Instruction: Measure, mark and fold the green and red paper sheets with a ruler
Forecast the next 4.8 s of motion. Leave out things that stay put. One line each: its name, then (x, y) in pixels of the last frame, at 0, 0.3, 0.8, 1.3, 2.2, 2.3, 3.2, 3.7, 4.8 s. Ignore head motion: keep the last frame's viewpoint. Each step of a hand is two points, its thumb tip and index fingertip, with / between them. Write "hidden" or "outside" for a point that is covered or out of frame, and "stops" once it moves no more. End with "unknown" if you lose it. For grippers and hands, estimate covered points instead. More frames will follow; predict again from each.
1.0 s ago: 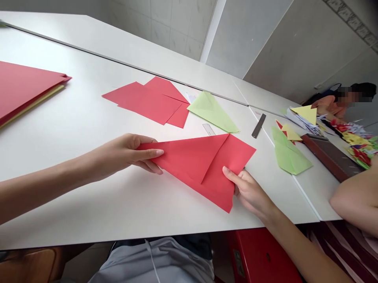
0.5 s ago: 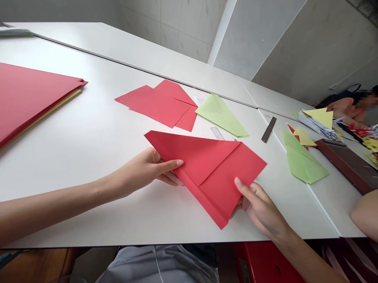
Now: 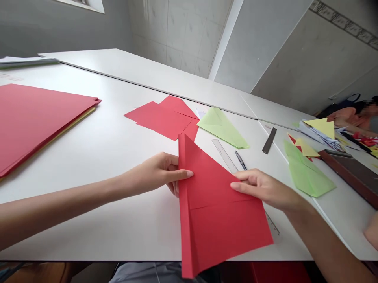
folded red paper sheet: (216, 206) (203, 199) (200, 216) (211, 201) (199, 219) (198, 221) (195, 220) (208, 212) (195, 182)
left hand: (199, 176)/(197, 182) (199, 187)/(190, 197) (191, 201)/(167, 207) (190, 201)/(167, 204) (196, 206)/(185, 225) (192, 206)/(172, 223) (190, 193)/(164, 194) (189, 187)/(168, 190) (180, 161)/(163, 169)
right hand: (232, 187)/(221, 190) (221, 179)/(212, 193) (212, 174)/(215, 191) (220, 165)/(229, 180) (219, 173)/(215, 183) (223, 169)/(221, 176) (229, 164)/(231, 179) (230, 159)/(233, 173) (232, 162)/(239, 166)

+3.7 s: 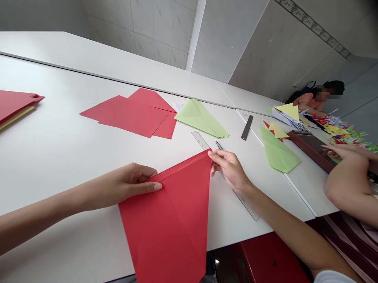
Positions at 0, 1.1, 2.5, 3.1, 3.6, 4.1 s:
folded red paper sheet: (171, 220) (159, 188) (287, 139) (275, 152) stops
flat red paper sheet: (128, 115) (128, 115) (128, 115) (128, 115) (115, 116) (114, 117)
left hand: (165, 189)/(140, 197) (152, 163)/(133, 174) (135, 146)/(136, 153) (137, 151)/(137, 164) (132, 150)/(133, 161) (127, 151)/(136, 157)
right hand: (207, 152)/(212, 166) (210, 155)/(218, 157) (284, 154)/(285, 154) (223, 137)/(221, 139) (141, 143)/(139, 131) (143, 143)/(143, 134)

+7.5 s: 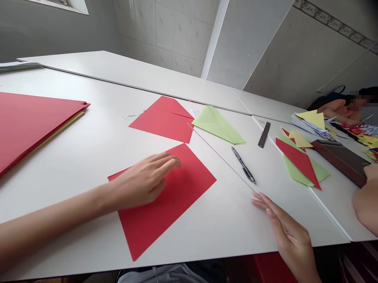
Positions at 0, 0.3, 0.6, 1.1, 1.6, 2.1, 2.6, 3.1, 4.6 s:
flat red paper sheet: (161, 193) (167, 198) (168, 199) (168, 199) (167, 200) (188, 175) (192, 176) (196, 167) (206, 171)
clear plastic ruler: (227, 164) (222, 175) (218, 184) (219, 180) (217, 181) (201, 213) (212, 217) (217, 212) (216, 221)
black and grey pen: (243, 165) (243, 165) (243, 165) (243, 165) (243, 165) (243, 165) (246, 163) (210, 192) (213, 176)
left hand: (165, 176)/(180, 170) (174, 184)/(182, 169) (176, 179)/(181, 171) (177, 181)/(183, 162) (174, 178)/(185, 163) (198, 167)/(210, 164) (191, 274)/(212, 224) (196, 265)/(209, 215) (187, 261)/(209, 221)
right hand: (267, 214)/(260, 195) (264, 219)/(255, 201) (260, 221)/(245, 207) (259, 219)/(250, 202) (267, 220)/(256, 204) (261, 210)/(250, 197) (241, 156)/(235, 156) (199, 194)/(198, 191) (204, 182)/(206, 176)

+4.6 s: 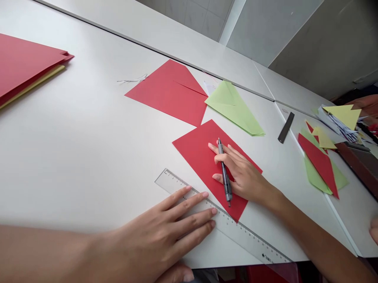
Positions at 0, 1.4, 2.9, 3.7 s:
flat red paper sheet: (217, 165) (225, 161) (203, 160) (207, 152)
clear plastic ruler: (221, 221) (217, 231) stops
black and grey pen: (224, 171) (227, 162) (215, 183) (221, 172)
left hand: (188, 272)/(218, 228) (184, 280)/(224, 244) (196, 262)/(211, 238) (196, 249)/(215, 236)
right hand: (213, 176)/(215, 170) (212, 172)/(217, 162) (200, 188)/(206, 192) (209, 177)/(210, 177)

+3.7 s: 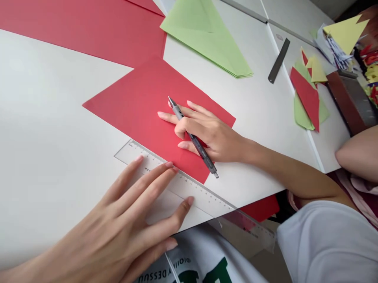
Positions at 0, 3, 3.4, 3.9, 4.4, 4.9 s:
flat red paper sheet: (165, 114) (167, 119) (168, 130) (167, 134) stops
clear plastic ruler: (198, 195) (198, 195) (189, 198) (186, 196) stops
black and grey pen: (193, 137) (195, 140) (197, 152) stops
left hand: (172, 226)/(194, 205) (173, 228)/(194, 204) (170, 243)/(190, 209) (173, 241)/(189, 208) (170, 241)/(188, 208) (164, 232)/(190, 208)
right hand: (179, 146)/(180, 146) (181, 151)/(182, 148) (180, 156)/(186, 155) (180, 155)/(185, 156) stops

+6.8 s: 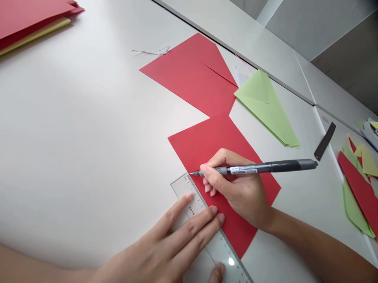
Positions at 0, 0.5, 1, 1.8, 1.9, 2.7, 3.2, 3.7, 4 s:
flat red paper sheet: (224, 177) (224, 177) (224, 177) (243, 188) (234, 184) (225, 168) (223, 168) (228, 165) (228, 166)
clear plastic ruler: (221, 248) (221, 248) (223, 251) (210, 266) (213, 261) (259, 278) (235, 253) (230, 247) (232, 249)
black and grey pen: (254, 168) (254, 168) (284, 206) outside outside (273, 264) (249, 229) stops
left hand: (200, 268)/(237, 255) (201, 277)/(235, 257) outside/(229, 266) (193, 233)/(214, 212) (180, 207)/(207, 199) outside/(248, 282) outside/(234, 266) outside/(231, 267) outside/(229, 259)
right hand: (204, 168)/(212, 182) (203, 168)/(210, 181) (241, 175)/(222, 176) outside outside (250, 239)/(254, 245) (230, 216)/(235, 219) (232, 218)/(234, 220) (231, 222)/(227, 219)

